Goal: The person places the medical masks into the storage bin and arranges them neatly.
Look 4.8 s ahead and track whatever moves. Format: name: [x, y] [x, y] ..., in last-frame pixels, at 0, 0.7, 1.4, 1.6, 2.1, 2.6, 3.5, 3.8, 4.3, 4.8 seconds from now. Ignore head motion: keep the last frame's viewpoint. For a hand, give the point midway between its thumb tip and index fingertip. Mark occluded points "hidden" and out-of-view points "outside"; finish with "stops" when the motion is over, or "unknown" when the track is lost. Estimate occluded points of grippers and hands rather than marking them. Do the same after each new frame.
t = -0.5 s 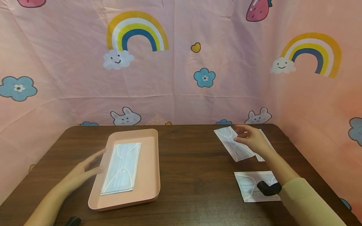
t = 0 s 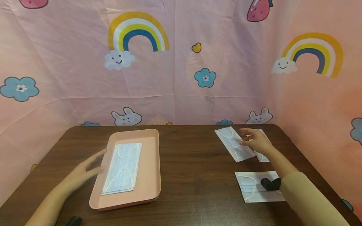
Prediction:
light blue medical mask: [235, 144] [234, 144] [235, 144] [236, 144] [235, 144] [235, 144] [231, 140] [229, 137] [219, 132] [200, 134]
right hand: [234, 136] [233, 139] [233, 140] [234, 141] [234, 142] [234, 142] [231, 137] [230, 134] [219, 130] [199, 132]

